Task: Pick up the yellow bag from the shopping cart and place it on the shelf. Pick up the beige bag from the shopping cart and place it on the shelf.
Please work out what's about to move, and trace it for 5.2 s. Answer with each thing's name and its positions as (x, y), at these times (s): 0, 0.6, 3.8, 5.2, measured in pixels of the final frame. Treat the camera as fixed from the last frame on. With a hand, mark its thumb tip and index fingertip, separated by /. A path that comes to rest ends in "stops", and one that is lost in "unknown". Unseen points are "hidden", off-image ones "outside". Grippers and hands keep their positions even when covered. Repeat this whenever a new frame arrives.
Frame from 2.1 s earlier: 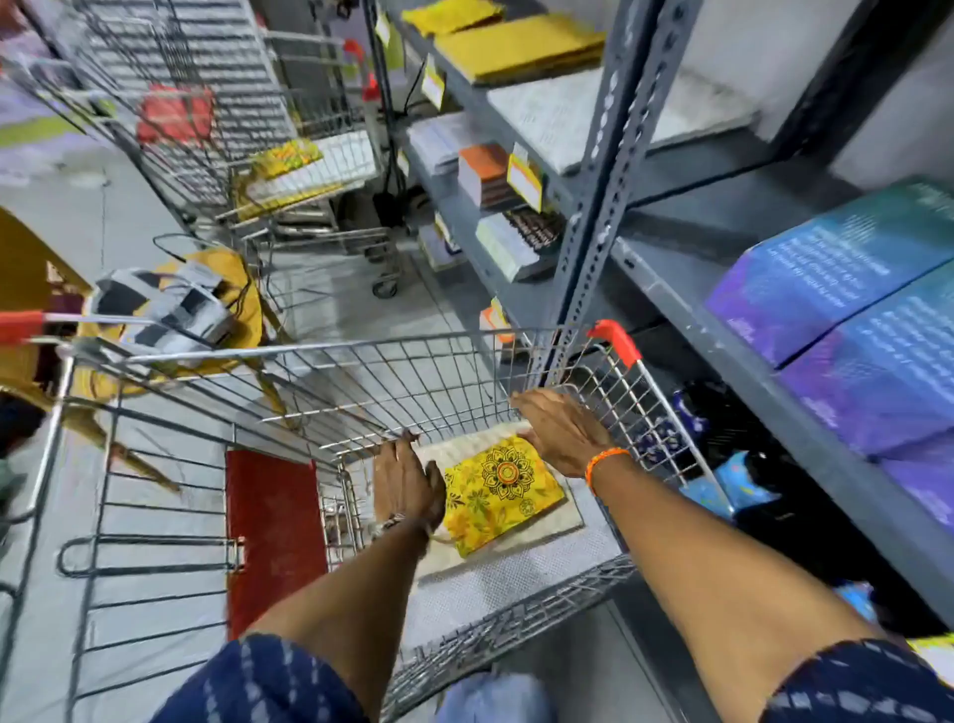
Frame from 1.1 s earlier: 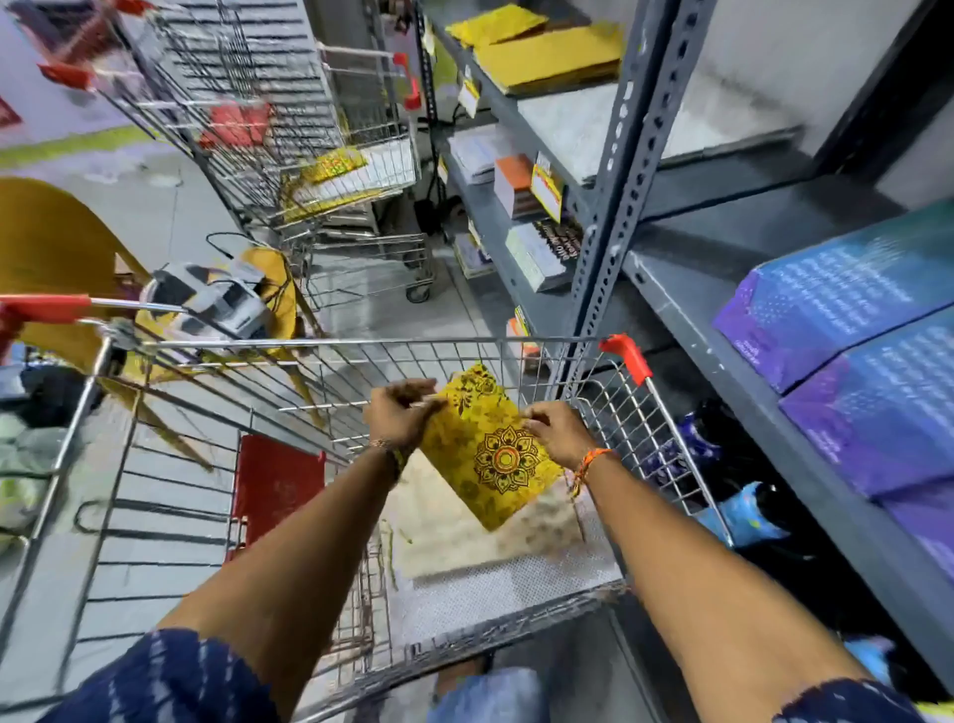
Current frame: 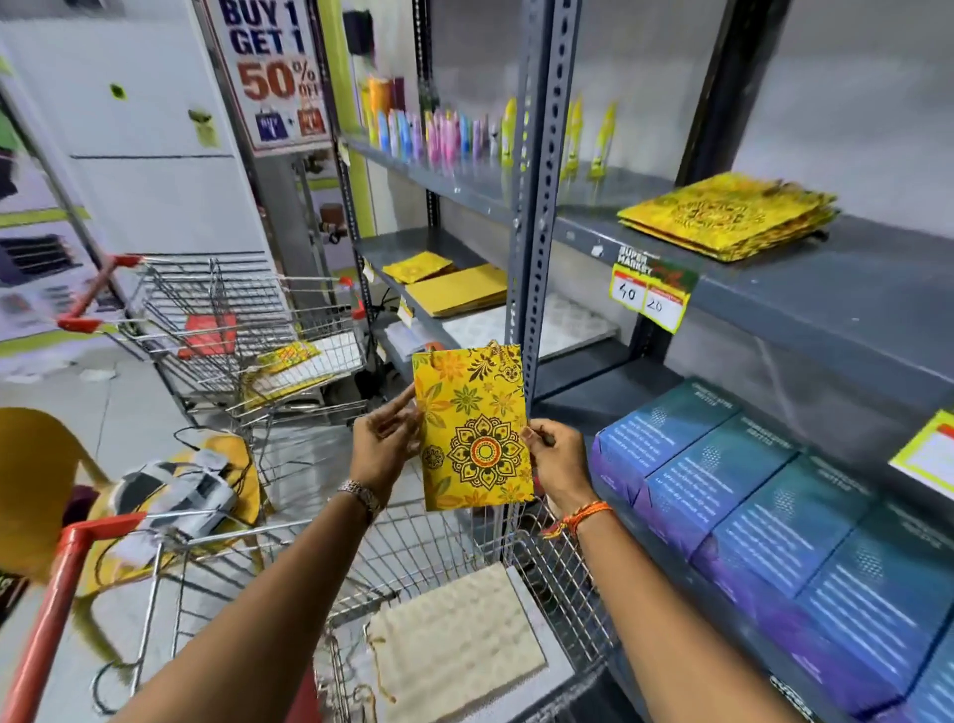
yellow floral paper bag: (473, 426) (585, 240) hidden hidden
beige patterned paper bag: (455, 644) hidden (444, 641) (856, 131)
left hand: (420, 417)/(414, 386) (522, 232)/(527, 214) (378, 676)/(385, 685) (717, 126)/(718, 91)
right hand: (523, 429)/(516, 433) (658, 259)/(651, 252) (479, 580)/(455, 567) outside

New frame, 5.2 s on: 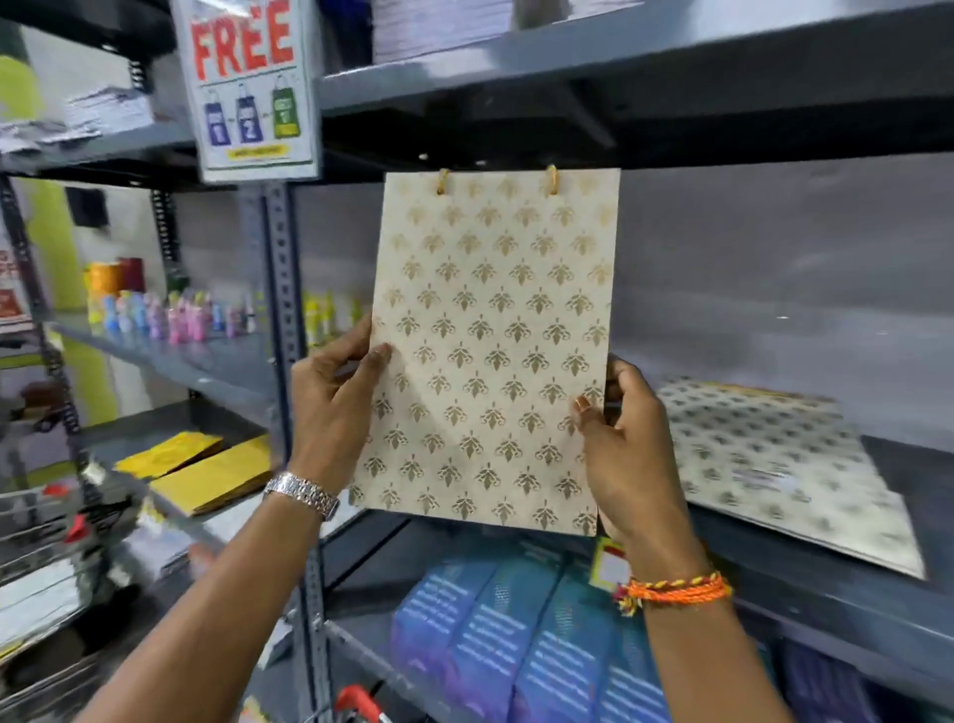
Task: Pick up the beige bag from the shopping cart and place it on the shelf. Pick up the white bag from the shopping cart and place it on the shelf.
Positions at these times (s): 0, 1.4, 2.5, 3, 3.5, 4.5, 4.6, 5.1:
beige patterned paper bag: (489, 352) (727, 441) hidden hidden hidden (697, 429) stops
white dotted paper bag: hidden hidden outside outside outside (253, 476) (294, 444) (695, 426)
left hand: (404, 348)/(402, 320) (629, 392)/(591, 348) unknown
right hand: (596, 394)/(600, 352) (826, 428)/(837, 382) outside unknown

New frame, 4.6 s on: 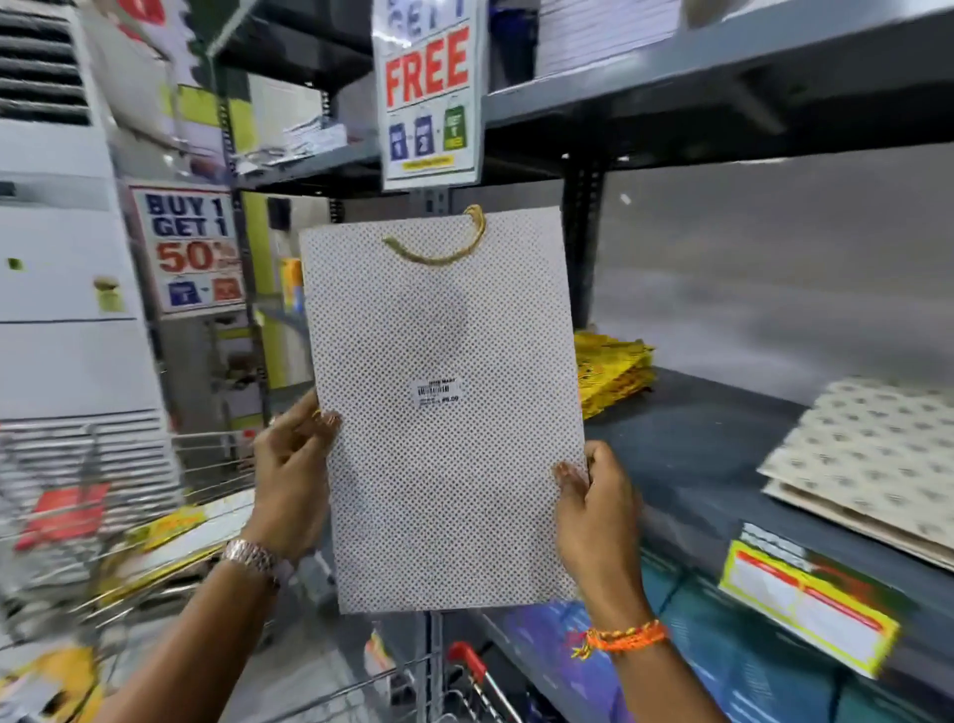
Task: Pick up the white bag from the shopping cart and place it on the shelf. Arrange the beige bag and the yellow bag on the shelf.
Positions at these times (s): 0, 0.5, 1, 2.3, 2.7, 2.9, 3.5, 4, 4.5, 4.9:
beige patterned paper bag: (879, 452) (879, 452) (879, 452) (879, 452) (879, 452) (879, 452) (879, 452) (879, 452) (870, 461) (908, 464)
white dotted paper bag: (447, 410) (828, 436) outside outside outside outside outside outside stops
left hand: (343, 418)/(350, 385) (675, 374)/(706, 319) outside unknown
right hand: (574, 464)/(574, 456) outside unknown

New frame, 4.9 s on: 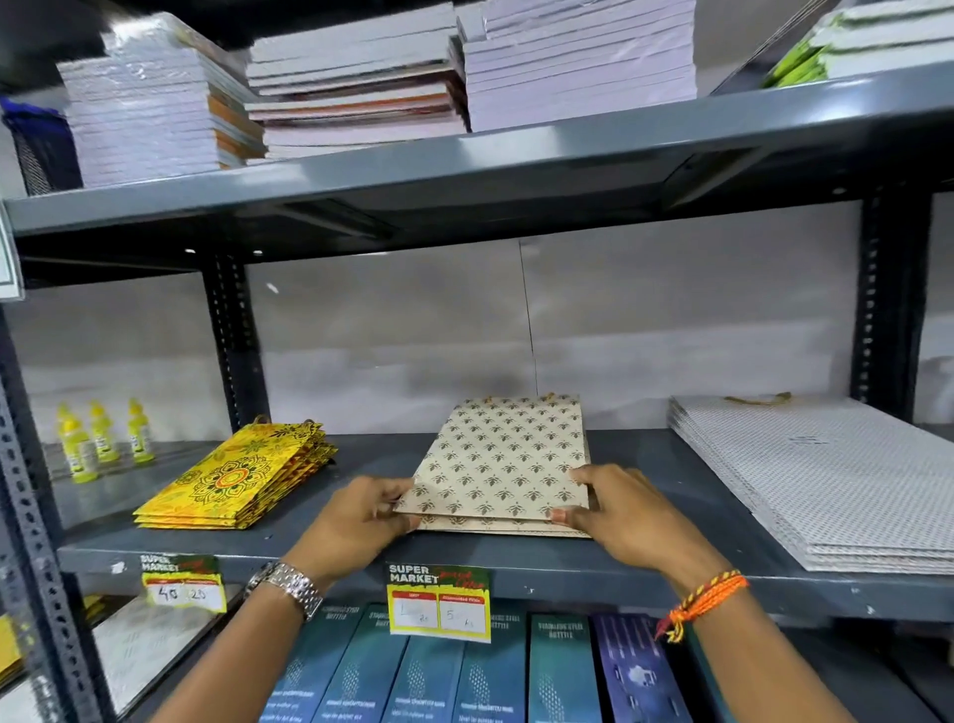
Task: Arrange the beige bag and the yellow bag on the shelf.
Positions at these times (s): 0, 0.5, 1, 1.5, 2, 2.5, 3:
beige patterned paper bag: (504, 458) (514, 464) (513, 458) (525, 458) stops
left hand: (414, 526)/(426, 491) (417, 524)/(428, 487) (386, 529)/(382, 472) (141, 536)/(135, 475) (155, 532)/(167, 473) (153, 544)/(173, 488) (167, 539)/(183, 493)
right hand: (548, 512)/(566, 492) (576, 530)/(582, 491) (553, 514)/(575, 452) (223, 527)/(260, 507) (222, 543)/(263, 517) (208, 543)/(276, 501) (222, 531)/(276, 501)

